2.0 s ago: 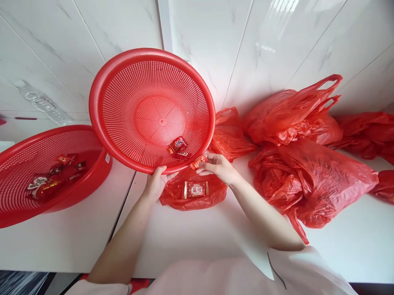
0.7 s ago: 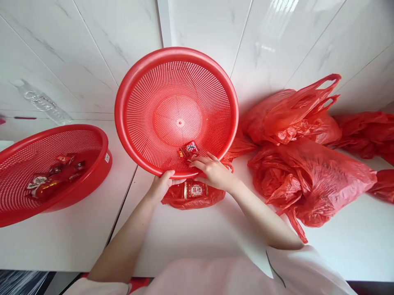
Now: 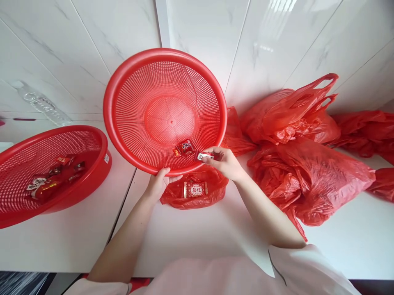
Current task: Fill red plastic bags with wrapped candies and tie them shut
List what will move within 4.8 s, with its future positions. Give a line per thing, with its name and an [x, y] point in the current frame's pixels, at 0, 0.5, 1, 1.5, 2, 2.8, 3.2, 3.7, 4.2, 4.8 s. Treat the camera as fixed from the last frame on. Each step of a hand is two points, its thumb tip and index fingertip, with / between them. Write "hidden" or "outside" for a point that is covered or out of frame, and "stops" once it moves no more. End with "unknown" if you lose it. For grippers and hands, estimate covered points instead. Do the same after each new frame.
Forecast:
red plastic colander: [165, 113] [150, 109] [191, 114] [169, 110] [162, 110] [172, 117] [158, 113] [154, 107] [196, 116] [157, 109]
white and dark wrapped candy: [204, 157] [188, 190] stops
small red wrapped candy: hidden hidden [197, 162] [201, 163] [197, 180] hidden hidden hidden hidden hidden
red and yellow wrapped candy: [177, 152] [177, 152] [177, 152] [177, 152] [177, 152] [189, 165] [195, 170] [180, 190] stops
red and white wrapped candy: [187, 147] [187, 147] [187, 147] [187, 147] [187, 147] [187, 147] [187, 147] [187, 147] [192, 172] [198, 158]
left hand: [171, 167]/[170, 155] [168, 165]/[162, 152] [181, 173]/[181, 162] [174, 169]/[171, 155] [172, 167]/[167, 153] [176, 171]/[180, 162] [169, 167]/[170, 163] [167, 167]/[165, 155] [178, 173]/[181, 163] [165, 166]/[165, 155]
right hand: [203, 160]/[201, 155] [198, 174]/[191, 170] [194, 176]/[190, 166] [198, 168]/[194, 164] [200, 172]/[195, 165] [197, 176]/[185, 168] [199, 168]/[193, 159] [196, 167]/[191, 164] [192, 183]/[186, 163] [201, 158]/[198, 156]

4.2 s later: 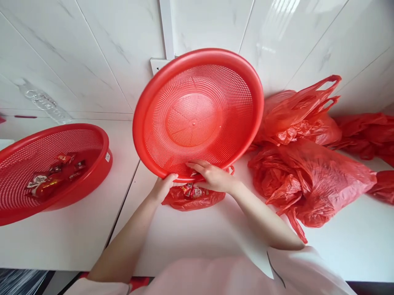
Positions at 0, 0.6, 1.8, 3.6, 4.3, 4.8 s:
red plastic colander: [198, 116] [159, 108] [165, 105] outside [7, 189] [19, 186]
red and white wrapped candy: [193, 172] [199, 158] [198, 180] stops
left hand: [179, 173]/[182, 163] [166, 166]/[167, 154] [159, 166]/[174, 165] [168, 172]/[172, 164] [166, 173]/[174, 166] [154, 176]/[150, 175]
right hand: [193, 183]/[187, 163] [203, 158]/[200, 156] [199, 167]/[204, 152] [125, 248]/[123, 218] [83, 216]/[88, 171] [210, 177]/[207, 179]

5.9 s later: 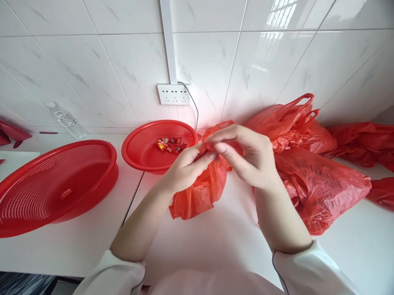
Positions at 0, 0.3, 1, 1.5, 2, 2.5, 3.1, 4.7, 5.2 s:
small red plastic bag: [198, 188] [204, 185] [203, 181] [200, 197] [206, 184] [201, 192] [217, 182] hidden [372, 193]
left hand: [216, 152]/[216, 162] [203, 146]/[211, 162] [198, 172]/[202, 172] [197, 170]/[200, 173] [190, 170]/[192, 173] [166, 165]/[163, 173] [181, 166]/[178, 173] [182, 168]/[178, 175] unknown
right hand: [220, 148]/[210, 144] [220, 158]/[217, 156] [213, 174]/[208, 164] [209, 170]/[205, 160] [220, 162]/[219, 155] [239, 144]/[228, 148] [241, 149]/[242, 157] unknown

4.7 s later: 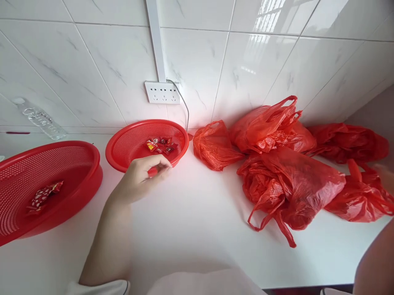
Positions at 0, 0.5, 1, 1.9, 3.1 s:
small red plastic bag: hidden hidden hidden [228, 126] [194, 171]

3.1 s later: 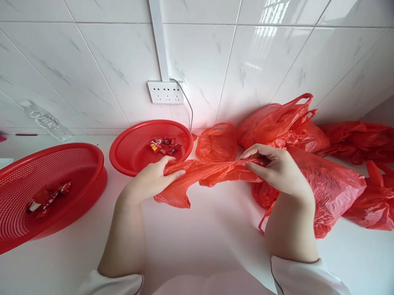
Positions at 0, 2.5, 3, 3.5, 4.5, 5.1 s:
small red plastic bag: [200, 175] [199, 199] [199, 214] [192, 194] [195, 202] [192, 208]
left hand: [182, 170]/[176, 159] [184, 216]/[173, 206] [173, 266]/[197, 254] [190, 201]/[193, 206] [179, 213]/[187, 183] [153, 169]/[168, 176]

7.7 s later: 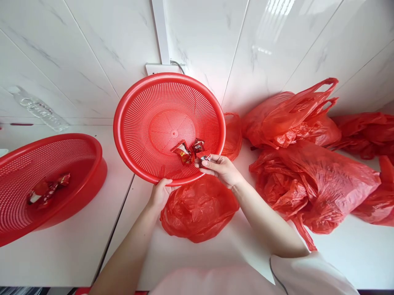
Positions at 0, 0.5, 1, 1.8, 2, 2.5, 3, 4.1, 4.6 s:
red plastic colander: [169, 129] [170, 129] [179, 129] [174, 129] [174, 129] [174, 129] [174, 129] [168, 130] [174, 131]
dark brown wrapped candy: [204, 160] [202, 166] [203, 198] stops
red and white candy packet: hidden hidden [203, 162] [200, 160] [201, 163] [201, 166] [203, 173] [212, 201] [212, 201]
small orange-red wrapped candy: hidden hidden hidden hidden hidden [190, 162] [190, 162] [201, 166] hidden
right hand: [204, 163]/[199, 158] [201, 168]/[197, 167] [202, 168]/[198, 163] [206, 160]/[203, 161] [205, 163]/[203, 163] [203, 163]/[204, 161] [205, 162]/[200, 164] [203, 165]/[199, 161] [194, 177]/[190, 176]

